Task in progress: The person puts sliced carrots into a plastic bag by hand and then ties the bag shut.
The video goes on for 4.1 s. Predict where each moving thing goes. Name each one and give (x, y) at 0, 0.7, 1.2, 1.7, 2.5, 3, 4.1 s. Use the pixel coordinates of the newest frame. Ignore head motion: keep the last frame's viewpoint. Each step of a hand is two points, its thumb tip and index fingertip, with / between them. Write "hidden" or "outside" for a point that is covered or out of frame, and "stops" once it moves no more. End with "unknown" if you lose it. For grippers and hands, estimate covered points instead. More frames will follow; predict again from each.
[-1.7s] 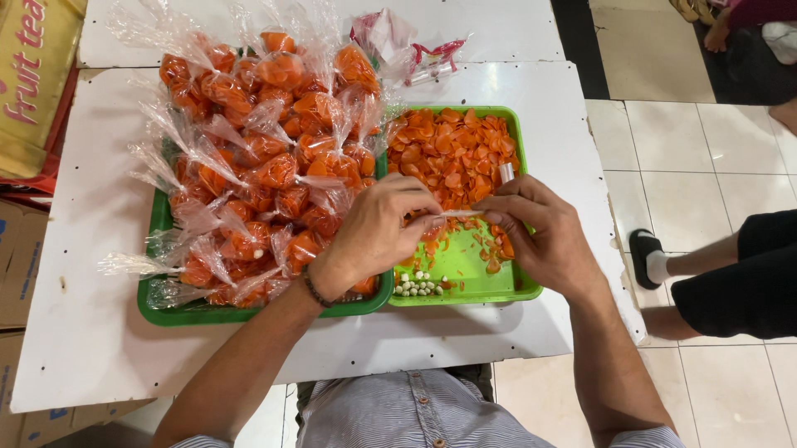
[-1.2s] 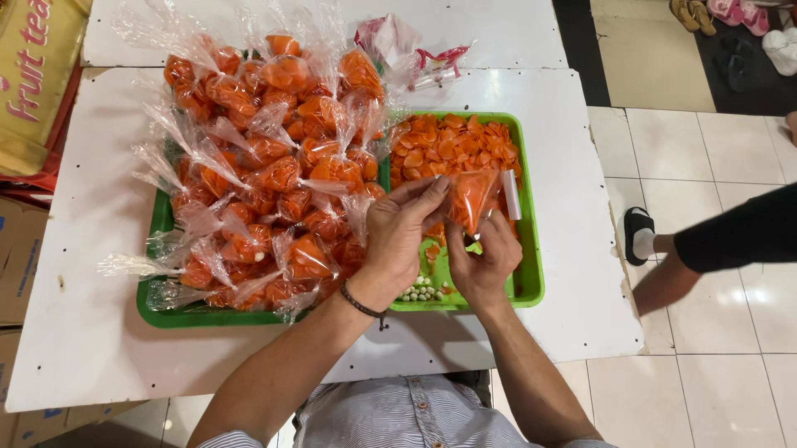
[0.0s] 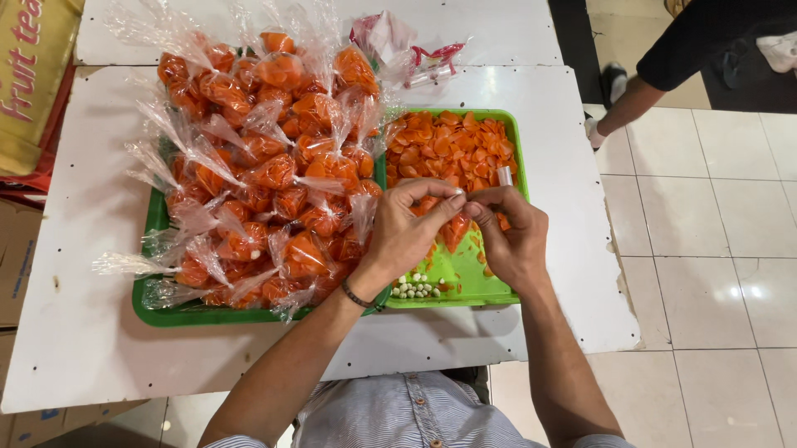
clear plastic bag of carrot slices: (455, 228) (455, 235) (449, 228) (445, 229) (437, 232) (441, 244) (237, 216)
left hand: (463, 201)/(459, 198) (454, 210)/(454, 208) (451, 200)/(456, 198) (441, 207)/(450, 201) (446, 207)/(449, 204) (442, 225)/(446, 222) (223, 201)/(220, 196)
right hand: (469, 205)/(473, 206) (460, 205)/(458, 199) (454, 214)/(459, 216) (466, 206)/(462, 200) (460, 189)/(453, 190) (458, 207)/(456, 209) (495, 198)/(511, 196)

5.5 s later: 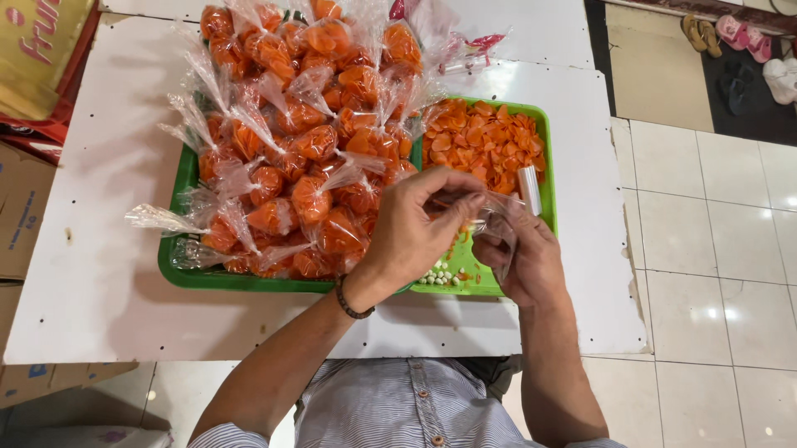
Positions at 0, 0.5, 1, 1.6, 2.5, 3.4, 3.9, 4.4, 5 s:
small clear plastic bag: (496, 228) (462, 257) (463, 208) (472, 227) (486, 209) (493, 205) (493, 200) (493, 201) (481, 193)
left hand: (483, 196)/(484, 187) (489, 205)/(477, 208) (448, 164)/(446, 158) (475, 189)/(473, 180) (483, 198)/(485, 175) (481, 206)/(486, 192) (477, 203)/(486, 187) (473, 211)/(480, 196) (465, 202)/(465, 192)
right hand: (513, 194)/(495, 229) (486, 218)/(489, 203) (459, 235)/(458, 232) (496, 189)/(483, 204) (486, 206)/(489, 206) (509, 203)/(524, 199) (498, 206)/(521, 198) (506, 191)/(530, 197) (491, 217)/(468, 209)

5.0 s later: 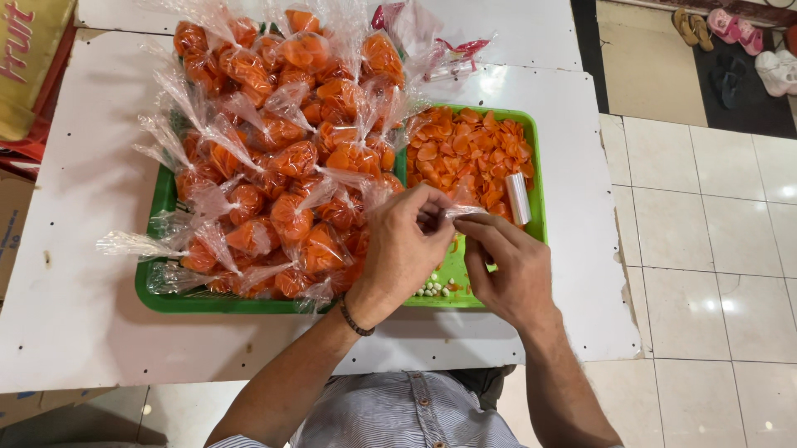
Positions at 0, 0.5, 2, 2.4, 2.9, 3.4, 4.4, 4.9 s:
small clear plastic bag: (463, 208) (456, 200) (444, 200) (439, 187) (437, 183) (443, 191) stops
left hand: (447, 217)/(447, 206) (442, 202)/(448, 199) (439, 205)/(444, 200) (417, 183)/(422, 181) (417, 177)/(420, 175) (429, 192)/(433, 188) (425, 185)/(428, 186) (425, 189)/(425, 189)
right hand: (473, 232)/(449, 225) (450, 219)/(460, 202) (449, 222)/(450, 202) (459, 194)/(471, 182) (446, 203)/(450, 200) (460, 184)/(461, 175) (426, 231)/(445, 196) (464, 194)/(466, 181)

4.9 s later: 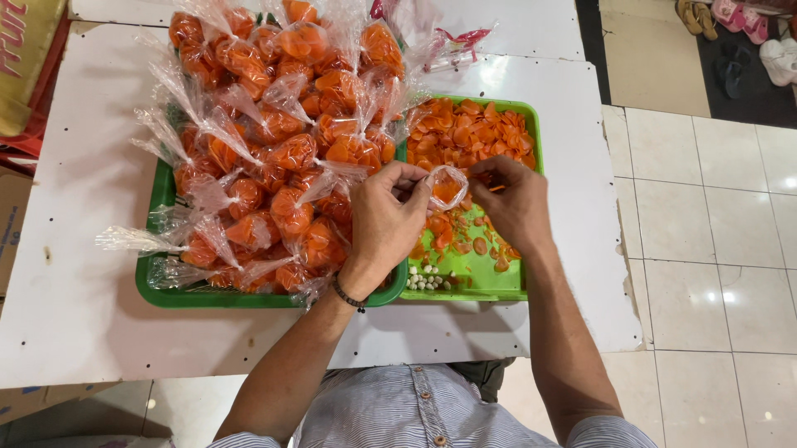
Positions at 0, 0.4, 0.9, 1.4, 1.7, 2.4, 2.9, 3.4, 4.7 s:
right hand: (466, 186)/(468, 173) (456, 196)/(448, 182) (483, 167)/(480, 161) (426, 214)/(436, 197) (460, 193)/(461, 179) (457, 193)/(449, 174) (450, 207)/(458, 189) (442, 199)/(443, 189) (438, 180)/(453, 170)

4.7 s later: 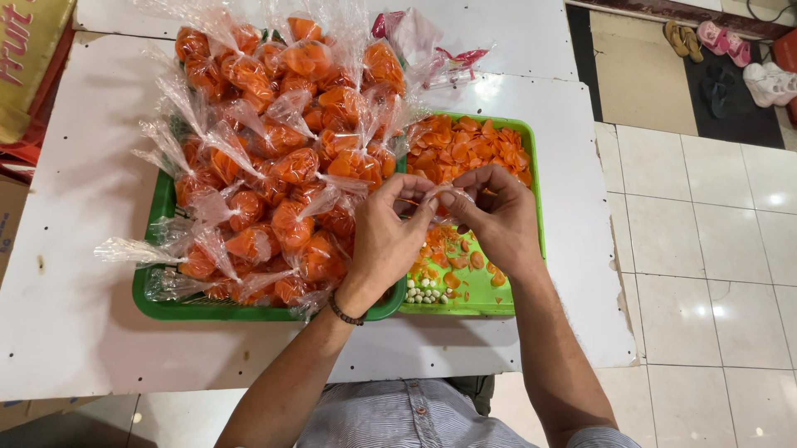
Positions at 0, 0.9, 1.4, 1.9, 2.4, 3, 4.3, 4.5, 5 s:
small clear plastic bag: (443, 203) (441, 211) (439, 210) (443, 209) (450, 209) (458, 213) (449, 232) (468, 224) (474, 203)
handful of carrot slices: hidden hidden hidden (453, 189) (454, 199) (458, 213) (440, 248) (447, 237) (455, 215)
left hand: (432, 197)/(430, 185) (424, 195)/(426, 192) (421, 194)/(423, 191) (430, 198)/(433, 194) (438, 194)/(441, 191) (457, 207)/(456, 202) (456, 249)/(456, 222) (470, 241)/(469, 216) (469, 227)/(476, 204)
right hand: (440, 197)/(453, 188) (448, 231)/(459, 211) (432, 227)/(435, 209) (448, 206)/(454, 189) (460, 204)/(462, 185) (458, 206)/(468, 189) (468, 232)/(478, 221) (558, 170)/(549, 175) (526, 157)/(520, 163)

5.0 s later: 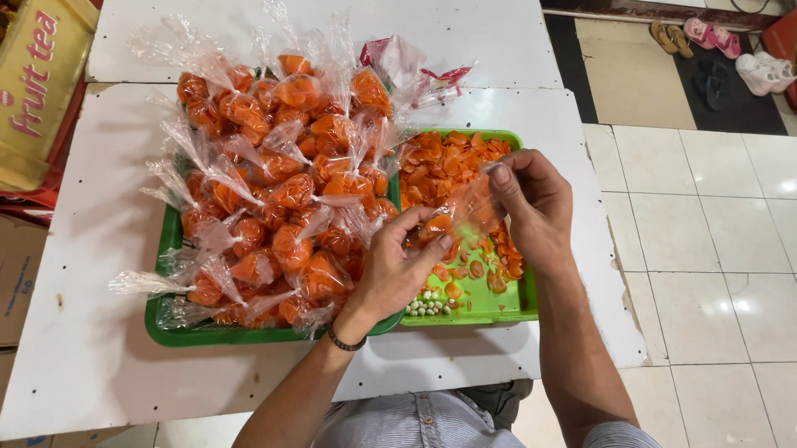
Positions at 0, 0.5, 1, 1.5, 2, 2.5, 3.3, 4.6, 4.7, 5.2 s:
small clear plastic bag: (452, 217) (448, 238) (457, 240) (463, 237) (457, 229) (461, 224) (468, 227) (435, 227) (443, 234) (495, 248)
handful of carrot slices: (436, 229) (445, 242) (453, 255) (459, 250) (457, 243) (461, 237) (468, 239) (431, 223) (436, 228) (495, 251)
left hand: (449, 240)/(454, 218) (467, 245)/(473, 241) (451, 216)/(476, 225) (465, 216)/(480, 227) (445, 213)/(462, 218) (449, 211)/(462, 214) (464, 208)/(475, 205) (451, 234)/(452, 240) (450, 241)/(452, 245) (474, 236)/(477, 229)
right hand: (496, 170)/(493, 176) (441, 208)/(444, 208) (500, 160)/(495, 171) (540, 166)/(524, 168) (480, 223)/(472, 209) (451, 248)/(470, 216) (486, 218)/(453, 238) (487, 249)/(491, 256) (503, 246)/(503, 258) (469, 250)/(474, 254)

